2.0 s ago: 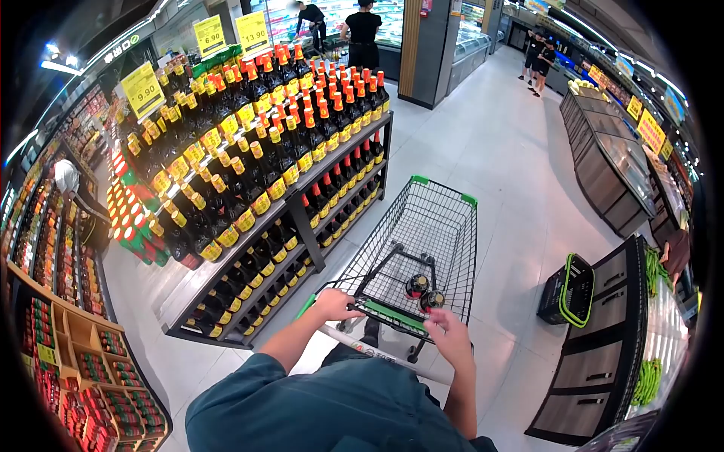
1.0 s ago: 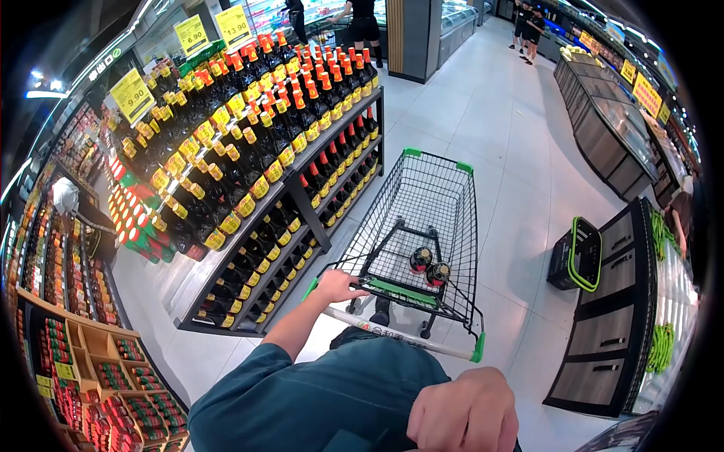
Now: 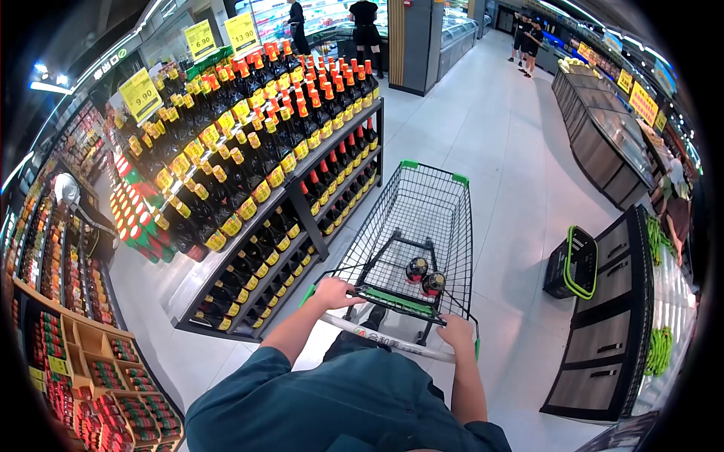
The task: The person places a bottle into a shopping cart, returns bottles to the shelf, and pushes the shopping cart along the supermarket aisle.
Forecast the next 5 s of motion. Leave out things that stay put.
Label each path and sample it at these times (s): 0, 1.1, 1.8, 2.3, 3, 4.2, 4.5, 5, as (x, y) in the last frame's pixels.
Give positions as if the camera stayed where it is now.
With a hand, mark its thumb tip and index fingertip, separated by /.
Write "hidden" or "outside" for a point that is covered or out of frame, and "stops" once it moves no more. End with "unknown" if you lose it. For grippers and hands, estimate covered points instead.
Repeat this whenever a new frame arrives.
wire shopping cart with green trim: (411, 247) (385, 293) (357, 346) (350, 370) (325, 417) (291, 446) (283, 450) outside
left hand: (364, 303)/(350, 295) (338, 357)/(323, 345) (312, 408)/(301, 394) (312, 434)/(298, 424) outside outside outside outside
right hand: (440, 329)/(441, 318) (423, 377)/(425, 371) (398, 422)/(396, 412) (400, 435)/(395, 426) outside/(395, 449) outside outside outside

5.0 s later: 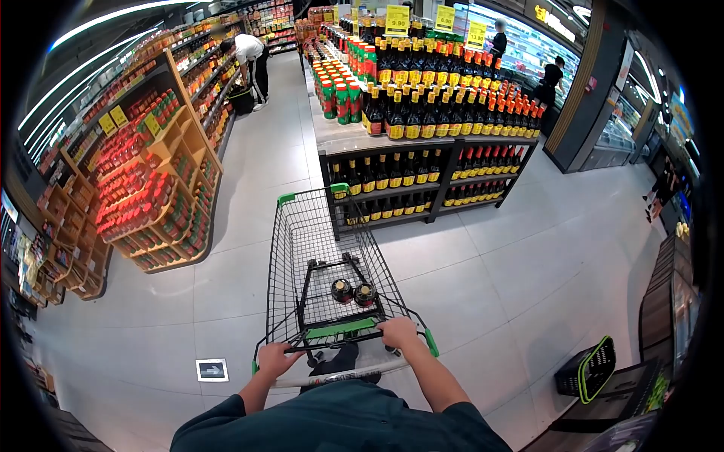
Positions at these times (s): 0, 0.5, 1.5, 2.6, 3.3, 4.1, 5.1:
wire shopping cart with green trim: (329, 272) (315, 267) (273, 245) (260, 212) (268, 175) (262, 153) (250, 141)
left hand: (305, 354)/(291, 352) (296, 351)/(283, 349) (260, 323)/(250, 322) (250, 276)/(240, 279) (245, 230)/(237, 232) (235, 198)/(229, 200) (227, 174)/(223, 178)
right hand: (387, 336)/(379, 331) (377, 328)/(370, 324) (335, 300)/(330, 295) (316, 255)/(315, 254) (306, 216)/(305, 216) (290, 189)/(289, 189) (274, 169)/(274, 169)

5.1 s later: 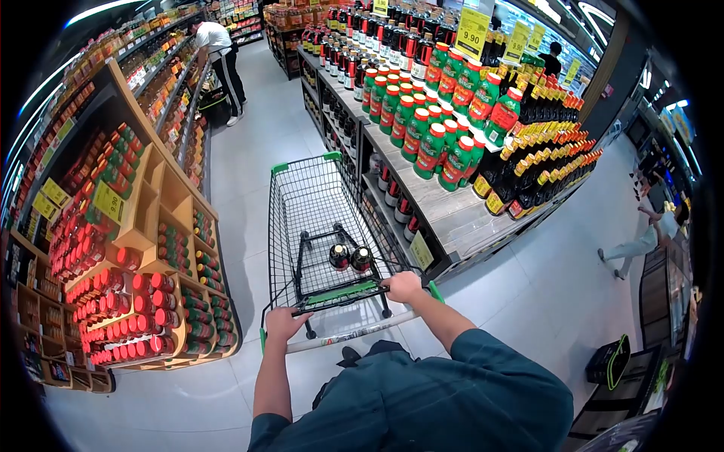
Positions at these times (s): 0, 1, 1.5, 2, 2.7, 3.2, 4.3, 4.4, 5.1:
wire shopping cart with green trim: (324, 237) (309, 197) (303, 179) (299, 178) (308, 197) (305, 214) (300, 242) (302, 247) (307, 305)
left hand: (311, 316)/(296, 314) (294, 272)/(278, 272) (282, 249)/(268, 250) (277, 239)/(264, 239) (274, 255)/(261, 255) (273, 274)/(262, 271) (261, 305)/(249, 297) (260, 309)/(247, 302) (258, 362)/(247, 350)
right hand: (391, 292)/(384, 287) (370, 254)/(365, 250) (355, 234)/(353, 231) (352, 224)/(348, 223) (357, 240)/(358, 244) (360, 262)/(360, 267) (350, 307)/(349, 310) (348, 314)/(348, 316) (344, 377)/(347, 376)

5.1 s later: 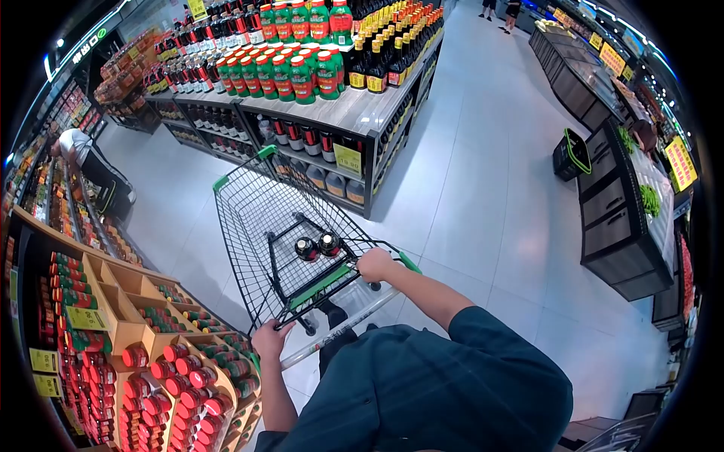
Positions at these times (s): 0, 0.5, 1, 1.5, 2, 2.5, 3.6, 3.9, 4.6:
wire shopping cart with green trim: (292, 238) (309, 253) (316, 266) (327, 276) (333, 289) (352, 299) (393, 299) (397, 294) (425, 264)
left hand: (293, 325)/(277, 326) (312, 345)/(295, 345) (319, 356)/(297, 354) (322, 366)/(300, 362) (323, 377)/(301, 369) (329, 383)/(307, 370) (346, 372)/(328, 356) (348, 363)/(331, 349) (364, 333)/(347, 323)
right hand: (368, 274)/(370, 272) (390, 298)/(391, 298) (400, 318)/(401, 315) (406, 333)/(406, 332) (412, 352)/(412, 350) (419, 369)/(419, 368) (432, 381)/(431, 379) (433, 375)/(432, 373) (445, 352)/(444, 350)

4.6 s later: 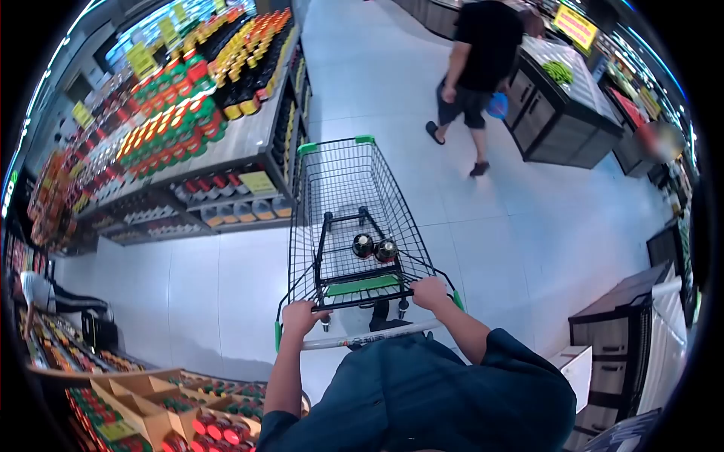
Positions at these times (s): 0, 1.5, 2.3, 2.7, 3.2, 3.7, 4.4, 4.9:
wire shopping cart with green trim: (350, 227) (363, 125) (359, 89) (364, 73) (374, 63) (376, 57) (369, 45) (364, 38)
left hand: (331, 314)/(313, 314) (344, 181)/(326, 188) (345, 126)/(330, 133) (352, 101)/(338, 109) (361, 87)/(348, 94) (366, 79)/(353, 85) (363, 64)/(352, 69) (359, 54)/(349, 59)
right hand: (417, 295)/(416, 294) (419, 175)/(417, 176) (410, 129)/(409, 130) (409, 107)/(409, 108) (412, 89)/(411, 91) (413, 82)/(414, 83) (405, 64)/(405, 65) (399, 56)/(400, 57)

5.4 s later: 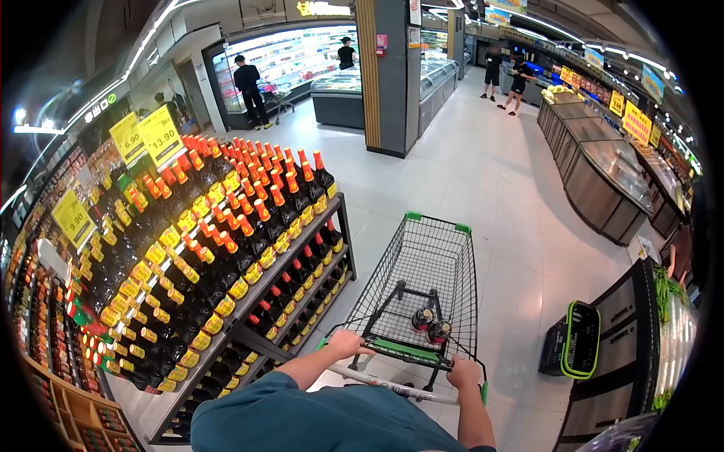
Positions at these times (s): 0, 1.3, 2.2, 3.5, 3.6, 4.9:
wire shopping cart with green trim: (421, 295) (427, 208) (422, 174) (387, 150) (383, 149) (342, 135)
left hand: (373, 356)/(354, 349) (412, 257)/(392, 260) (423, 209)/(408, 214) (400, 175)/(387, 183) (395, 172)/(382, 180) (356, 152)/(347, 160)
right hand: (452, 371)/(454, 366) (473, 264)/(473, 260) (468, 209)/(468, 208) (433, 170)/(432, 169) (428, 169)/(428, 166) (380, 144)/(381, 141)

